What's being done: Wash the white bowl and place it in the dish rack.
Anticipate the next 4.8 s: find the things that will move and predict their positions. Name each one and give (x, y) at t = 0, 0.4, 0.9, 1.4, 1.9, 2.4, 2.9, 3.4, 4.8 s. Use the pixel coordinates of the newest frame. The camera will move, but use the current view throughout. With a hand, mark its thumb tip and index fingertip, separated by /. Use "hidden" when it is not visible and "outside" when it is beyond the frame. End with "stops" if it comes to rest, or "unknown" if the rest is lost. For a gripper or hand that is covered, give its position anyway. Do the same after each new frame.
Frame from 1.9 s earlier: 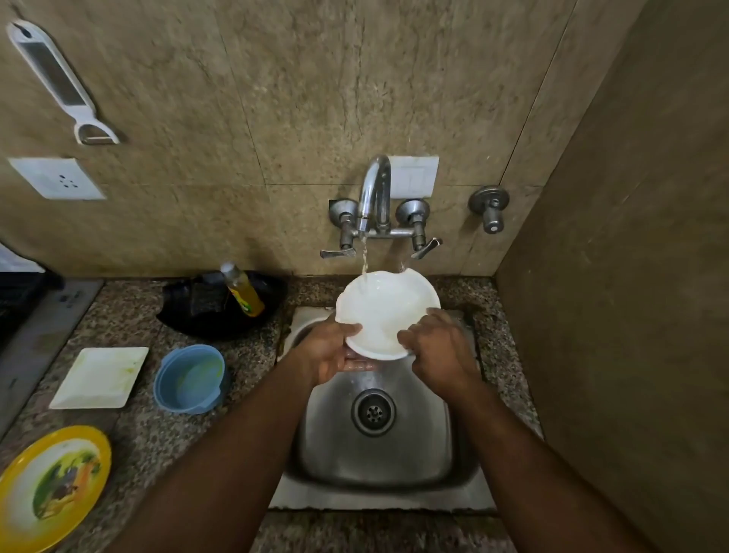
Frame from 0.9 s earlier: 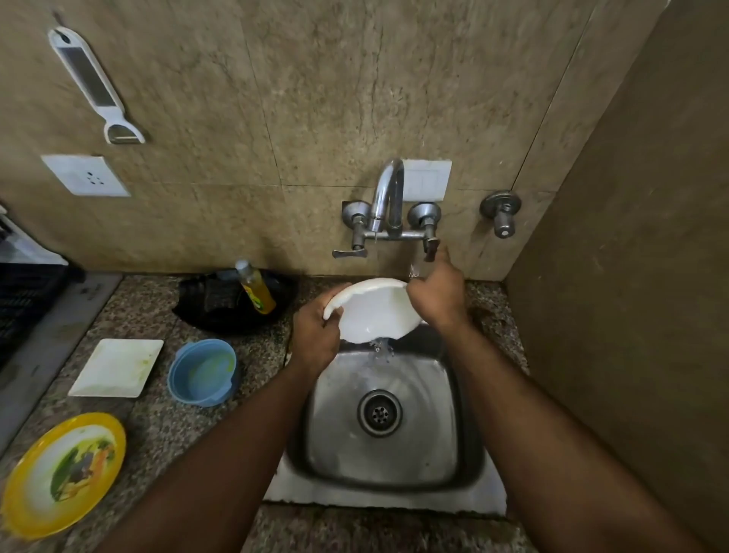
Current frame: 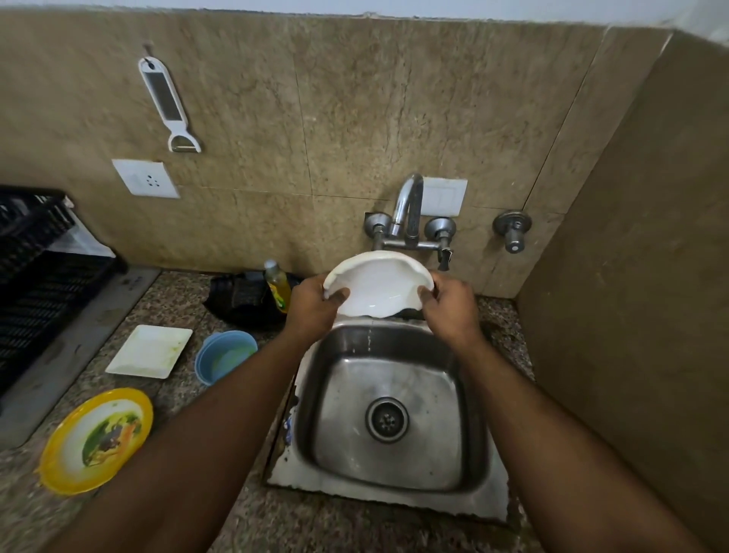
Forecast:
white bowl: (379, 284) (377, 273) (380, 270) (378, 307) (338, 318) (260, 317) (101, 295) (76, 285) (66, 291)
left hand: (347, 288)/(342, 283) (345, 281)/(340, 274) (350, 277)/(341, 268) (350, 319)/(342, 312) (304, 328)/(303, 316) (210, 360)/(211, 328) outside outside outside
right hand: (423, 287)/(420, 274) (426, 276)/(422, 255) (431, 273)/(426, 251) (425, 305)/(423, 291) (389, 307)/(380, 321) (283, 308)/(280, 308) (87, 279)/(107, 272) (51, 276)/(85, 264) (45, 287)/(64, 280)

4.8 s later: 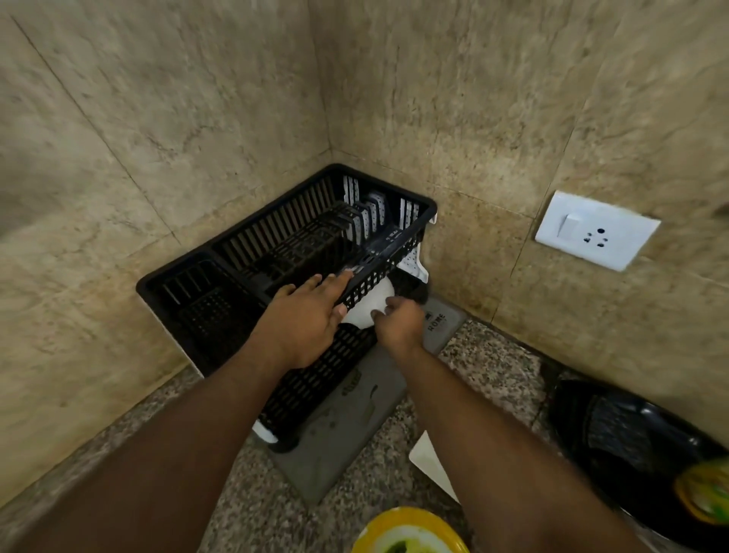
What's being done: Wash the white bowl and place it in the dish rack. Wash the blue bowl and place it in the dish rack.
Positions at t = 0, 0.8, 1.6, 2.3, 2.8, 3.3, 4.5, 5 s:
white bowl: (370, 303) (357, 290) stops
left hand: (342, 303)/(348, 264) outside outside outside outside outside outside outside
right hand: (375, 311)/(388, 305) outside outside outside outside outside outside outside

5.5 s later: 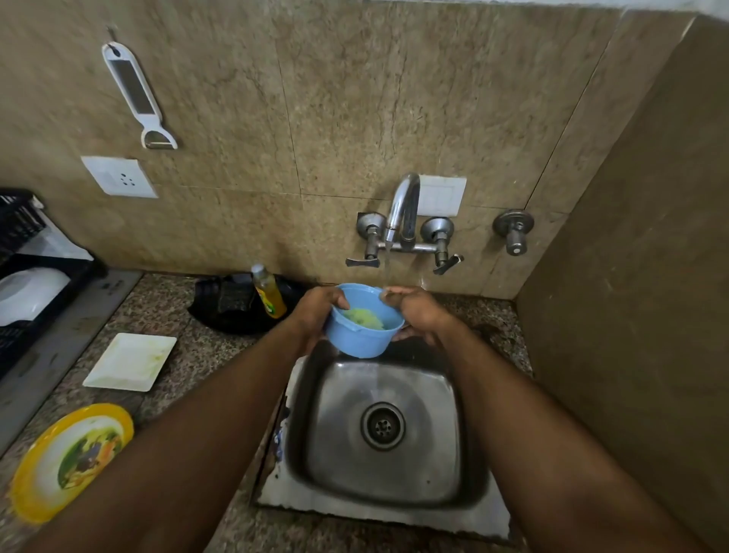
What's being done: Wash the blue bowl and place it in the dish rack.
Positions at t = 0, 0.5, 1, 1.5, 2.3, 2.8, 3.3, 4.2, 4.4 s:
blue plastic bowl: (364, 320) (374, 329) (402, 326) (411, 296) (387, 299) (377, 320) (376, 330) (367, 324) (368, 318)
left hand: (348, 307)/(357, 306) (354, 302)/(357, 308) (392, 294)/(384, 320) (395, 300)/(401, 301) (370, 283)/(365, 281) (362, 299)/(363, 304) (360, 312)/(357, 317) (344, 338)/(348, 337) (364, 341)/(354, 319)
right hand: (382, 296)/(377, 296) (387, 301)/(387, 307) (419, 287)/(419, 296) (435, 269)/(442, 271) (375, 362)/(357, 331) (394, 355)/(386, 341) (406, 347)/(396, 338) (395, 336)/(385, 318) (384, 345)/(379, 340)

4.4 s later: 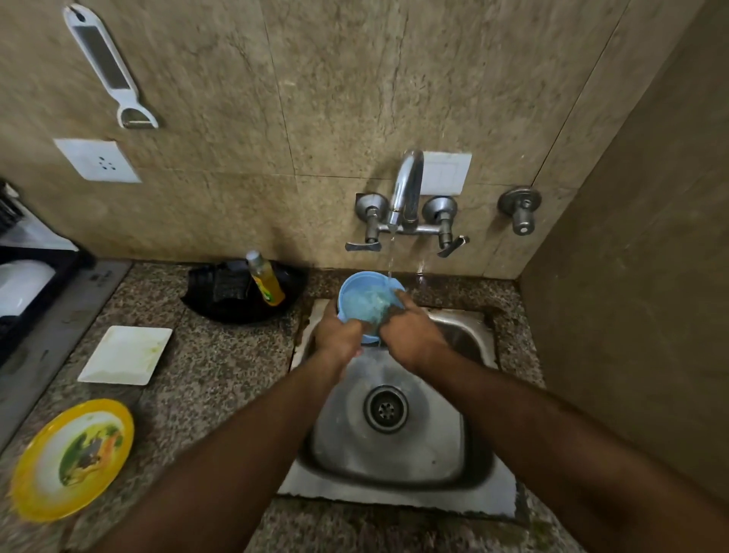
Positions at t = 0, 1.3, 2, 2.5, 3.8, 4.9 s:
blue plastic bowl: (370, 304) (375, 304) (377, 308) (386, 314) (377, 337) (382, 294)
left hand: (367, 328)/(356, 306) (361, 311)/(362, 299) (361, 314)/(361, 298) (363, 327)/(363, 316) (370, 313)/(370, 327) (358, 309)/(358, 282)
right hand: (387, 332)/(382, 327) (403, 323)/(399, 304) (404, 330)/(398, 315) (401, 348)/(403, 350) (377, 353)/(373, 349) (388, 339)/(384, 332)

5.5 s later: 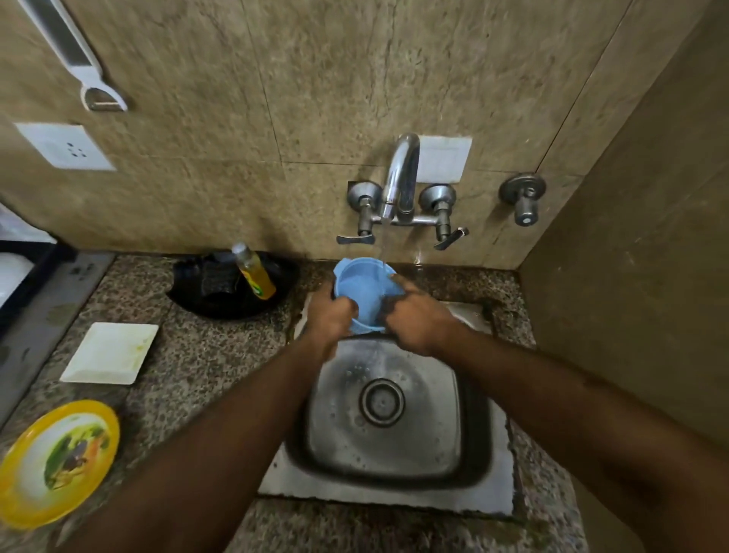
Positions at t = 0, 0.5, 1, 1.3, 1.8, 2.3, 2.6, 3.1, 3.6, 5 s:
blue plastic bowl: (368, 294) (359, 291) (364, 291) (360, 306) (371, 302) (382, 294) (399, 287) (397, 293) (366, 307) (397, 311)
left hand: (354, 311)/(353, 287) (356, 317)/(341, 291) (348, 306)/(346, 287) (340, 312)/(343, 305) (351, 295)/(352, 297) (368, 291)/(377, 299) (383, 315)/(392, 283) (373, 289)/(373, 274) (363, 269)/(349, 286) (380, 301)/(384, 316)
right hand: (390, 329)/(389, 323) (385, 326)/(378, 321) (388, 325)/(375, 320) (390, 314)/(374, 295) (395, 333)/(395, 320) (394, 331)/(391, 325) (415, 330)/(415, 326) (419, 310)/(421, 294) (373, 309)/(383, 312) (423, 293)/(419, 292)

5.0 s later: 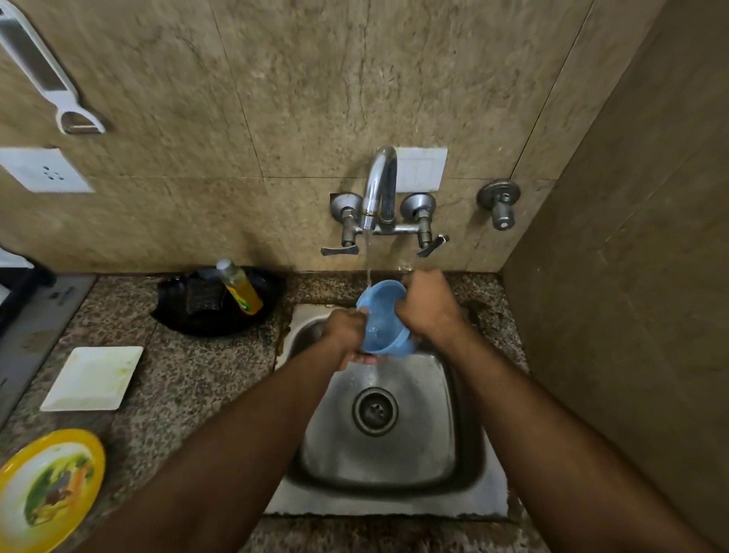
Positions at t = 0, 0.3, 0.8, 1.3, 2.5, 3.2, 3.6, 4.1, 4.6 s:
blue plastic bowl: (385, 318) (392, 304) (374, 307) (377, 301) (355, 314) (344, 325) (344, 314) (348, 322) (351, 328)
left hand: (368, 309)/(372, 324) (378, 320)/(382, 296) (352, 329)/(345, 296) (345, 288)/(363, 291) (348, 281)/(375, 290) (340, 267)/(365, 286) (331, 259)/(369, 278) (339, 257)/(369, 275) (341, 257)/(366, 277)
right hand: (409, 300)/(405, 298) (425, 304)/(419, 276) (403, 327)/(406, 310) (396, 339)/(400, 324) (361, 293)/(364, 282) (348, 310)/(349, 285) (348, 290)/(351, 279) (348, 287)/(354, 288) (347, 283)/(351, 289)

